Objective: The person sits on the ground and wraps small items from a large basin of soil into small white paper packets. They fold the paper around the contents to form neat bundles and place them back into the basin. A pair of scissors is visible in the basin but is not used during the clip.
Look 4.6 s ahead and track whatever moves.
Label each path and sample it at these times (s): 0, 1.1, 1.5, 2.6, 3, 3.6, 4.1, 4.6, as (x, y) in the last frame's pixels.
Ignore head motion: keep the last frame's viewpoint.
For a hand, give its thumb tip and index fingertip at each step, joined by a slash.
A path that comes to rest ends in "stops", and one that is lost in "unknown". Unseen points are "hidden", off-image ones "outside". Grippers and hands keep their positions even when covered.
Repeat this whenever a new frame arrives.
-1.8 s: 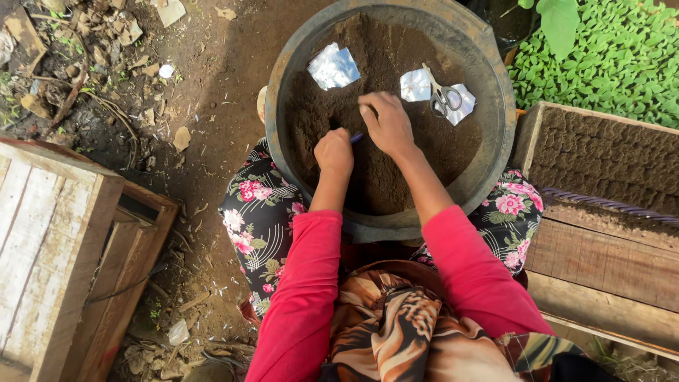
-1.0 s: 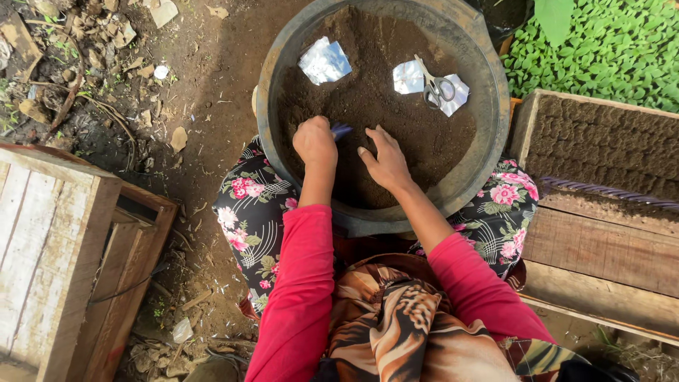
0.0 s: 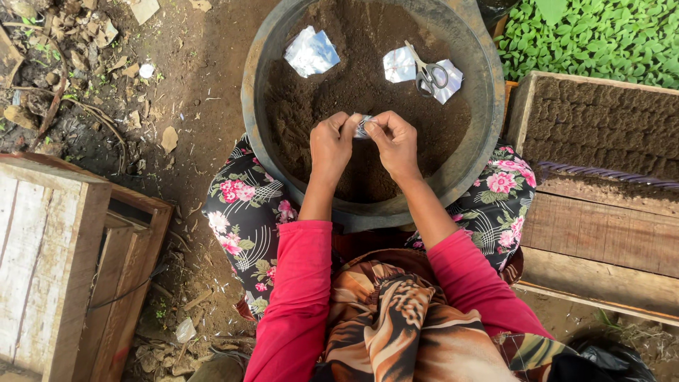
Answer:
bunch of small plastic bags: (363, 126) (366, 122) (371, 126) hidden hidden (380, 119) (353, 125) (290, 100)
left hand: (354, 115)/(354, 132) (354, 120)/(362, 124) (373, 130)/(368, 124) (336, 107)/(353, 108) (322, 105)/(353, 105) (337, 101)/(360, 96) (341, 123)/(344, 123) (279, 111)/(275, 105)
right hand: (369, 122)/(368, 124) (373, 117)/(374, 114) (384, 104)/(384, 127) (348, 125)/(358, 155) (342, 123)/(358, 148) (379, 78)/(386, 113) (368, 84)/(350, 110) (299, 136)/(318, 147)

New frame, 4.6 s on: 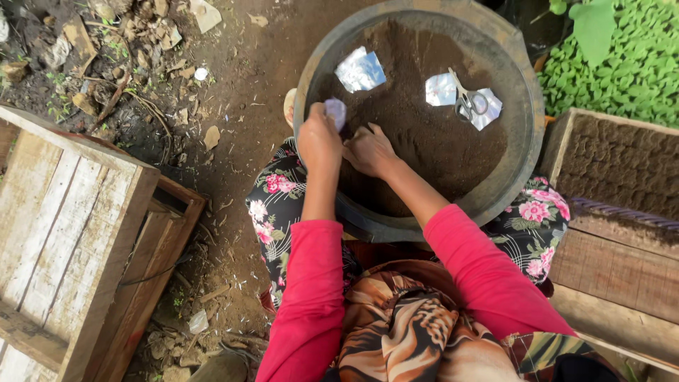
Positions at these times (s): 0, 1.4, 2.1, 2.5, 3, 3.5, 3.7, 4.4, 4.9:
bunch of small plastic bags: (334, 112) (363, 133) (355, 148) stops
small plastic seedling bag: hidden hidden (399, 145) (400, 144) (417, 152) (419, 158) (420, 161) (527, 174) (577, 206)
left hand: (328, 120)/(325, 114) (364, 142)/(355, 144) (390, 149)/(389, 145) (396, 151)/(395, 140) (417, 164)/(416, 152) (414, 163)/(415, 150) (415, 165)/(418, 151) (446, 163)/(453, 133) (345, 146)/(346, 139)
right hand: (341, 146)/(357, 158) (394, 142)/(397, 131) (419, 167)/(438, 165) (442, 140)/(433, 143) (469, 108)/(451, 107) (433, 162)/(424, 159) (427, 168)/(423, 163) (521, 179)/(531, 162) (574, 214)/(577, 210)

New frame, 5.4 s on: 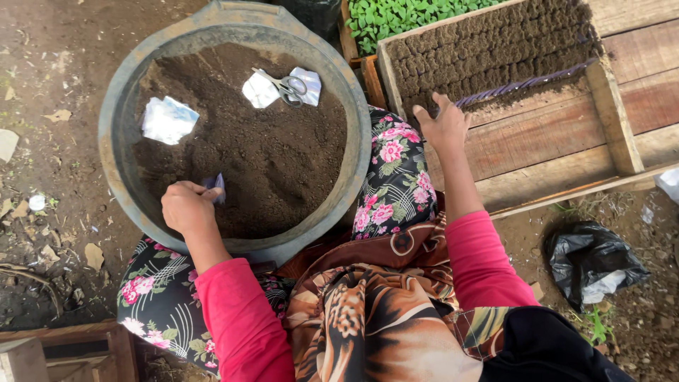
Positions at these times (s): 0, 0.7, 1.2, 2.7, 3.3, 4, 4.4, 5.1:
small plastic seedling bag: (428, 109) (426, 124) (426, 124) (426, 124) (426, 124) (426, 124) hidden hidden
small plastic seedling bag: (219, 188) (263, 169) (263, 167) (277, 173) (305, 165) (448, 114) (439, 115) hidden
left hand: (210, 192)/(201, 192) (262, 169)/(265, 173) (263, 176)/(259, 166) (269, 175)/(263, 163) (312, 182)/(302, 148) (211, 184)/(205, 177) (212, 187)/(211, 186) (211, 176)/(212, 177)
right hand: (418, 107)/(436, 95) (266, 170)/(267, 168) (289, 169)/(311, 143) (287, 174)/(280, 173) (309, 184)/(297, 146) (445, 122)/(450, 115) (438, 114)/(445, 101) (264, 152)/(260, 142)

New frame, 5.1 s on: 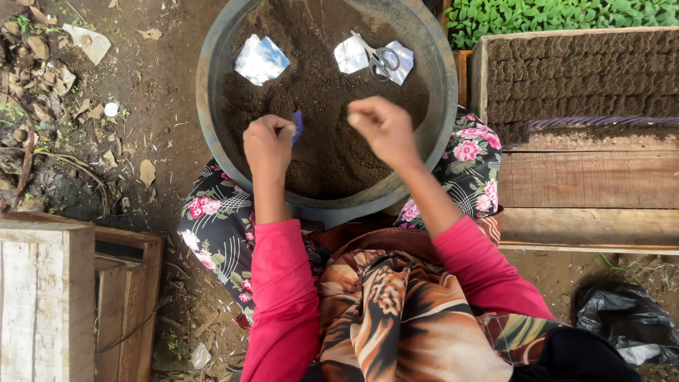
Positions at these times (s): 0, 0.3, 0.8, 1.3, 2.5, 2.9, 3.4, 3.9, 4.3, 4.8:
small plastic seedling bag: (296, 125) (328, 129) (328, 129) (336, 130) (349, 138) (390, 138) (552, 132) (535, 135) hidden hidden
small plastic seedling bag: hidden hidden hidden hidden hidden hidden hidden hidden (287, 139) (323, 122)
left hand: (289, 127)/(290, 128) (323, 118)/(326, 127) (326, 134)/(327, 125) (337, 140)/(332, 125) (348, 151)/(346, 130) (393, 153)/(389, 115) (277, 138)/(268, 124) (277, 140)/(276, 137) (274, 137)/(274, 136) (321, 123)/(324, 129)
right hand: (352, 117)/(350, 106) (336, 129)/(335, 127) (351, 109)/(364, 112) (361, 76)/(347, 80) (368, 135)/(361, 134) (389, 147)/(389, 120) (548, 135)/(558, 132) (531, 138)/(533, 131) (468, 84)/(469, 74) (328, 133)/(328, 122)

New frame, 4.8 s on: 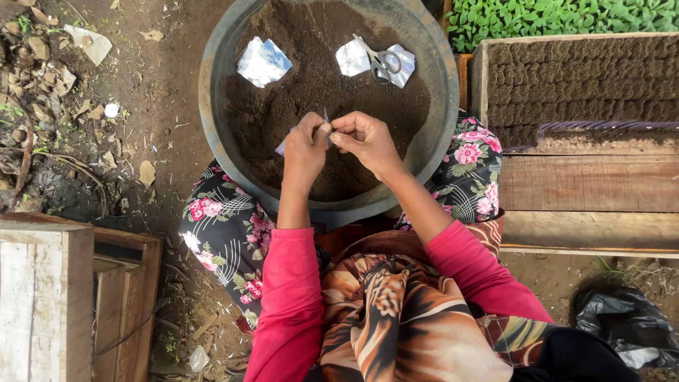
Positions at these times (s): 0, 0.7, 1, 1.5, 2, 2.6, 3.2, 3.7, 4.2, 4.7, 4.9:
small plastic seedling bag: (327, 125) (345, 133) (350, 131) (353, 127) (352, 131) (337, 140) (335, 137) (345, 142) (348, 145) (388, 143) (432, 137)
left hand: (325, 126)/(328, 132) (342, 127)/(340, 133) (339, 117)/(340, 142) (352, 132)/(349, 131) (345, 128)/(343, 132) (332, 139)/(331, 134) (337, 146)/(330, 131) (348, 150)/(344, 137) (343, 150)/(343, 134) (396, 161)/(391, 127) (385, 147)/(384, 113)
right hand: (332, 136)/(332, 126) (349, 138)/(352, 120) (349, 137)/(350, 128) (359, 125)/(358, 131) (361, 125)/(362, 124) (357, 140)/(380, 137) (372, 94)/(357, 96) (369, 86)/(355, 85) (360, 146)/(353, 143) (392, 161)/(393, 120) (427, 144)/(431, 124)

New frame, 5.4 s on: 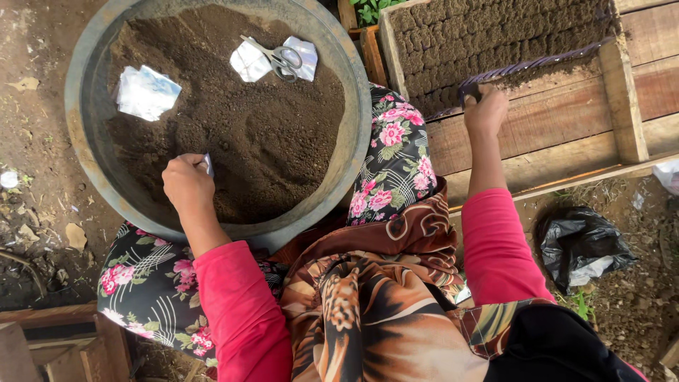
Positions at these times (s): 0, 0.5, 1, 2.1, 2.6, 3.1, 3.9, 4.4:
bunch of small plastic bags: (207, 164) (187, 184) stops
small plastic seedling bag: hidden (209, 169) (242, 154) (250, 153) (265, 150) (267, 154) (255, 151) (257, 158)
left hand: (198, 166)/(197, 160) (189, 177)/(196, 173) (233, 154)/(238, 155) (254, 159)/(242, 147) (269, 157)/(262, 147) (257, 159)/(251, 144) (269, 158)/(261, 139) (269, 162)/(263, 148)
right hand: (468, 99)/(474, 92) (425, 80)/(437, 61) (251, 160)/(246, 143) (276, 96)/(266, 99) (263, 85)/(259, 77) (275, 160)/(263, 152) (276, 180)/(272, 147) (275, 147)/(259, 136)

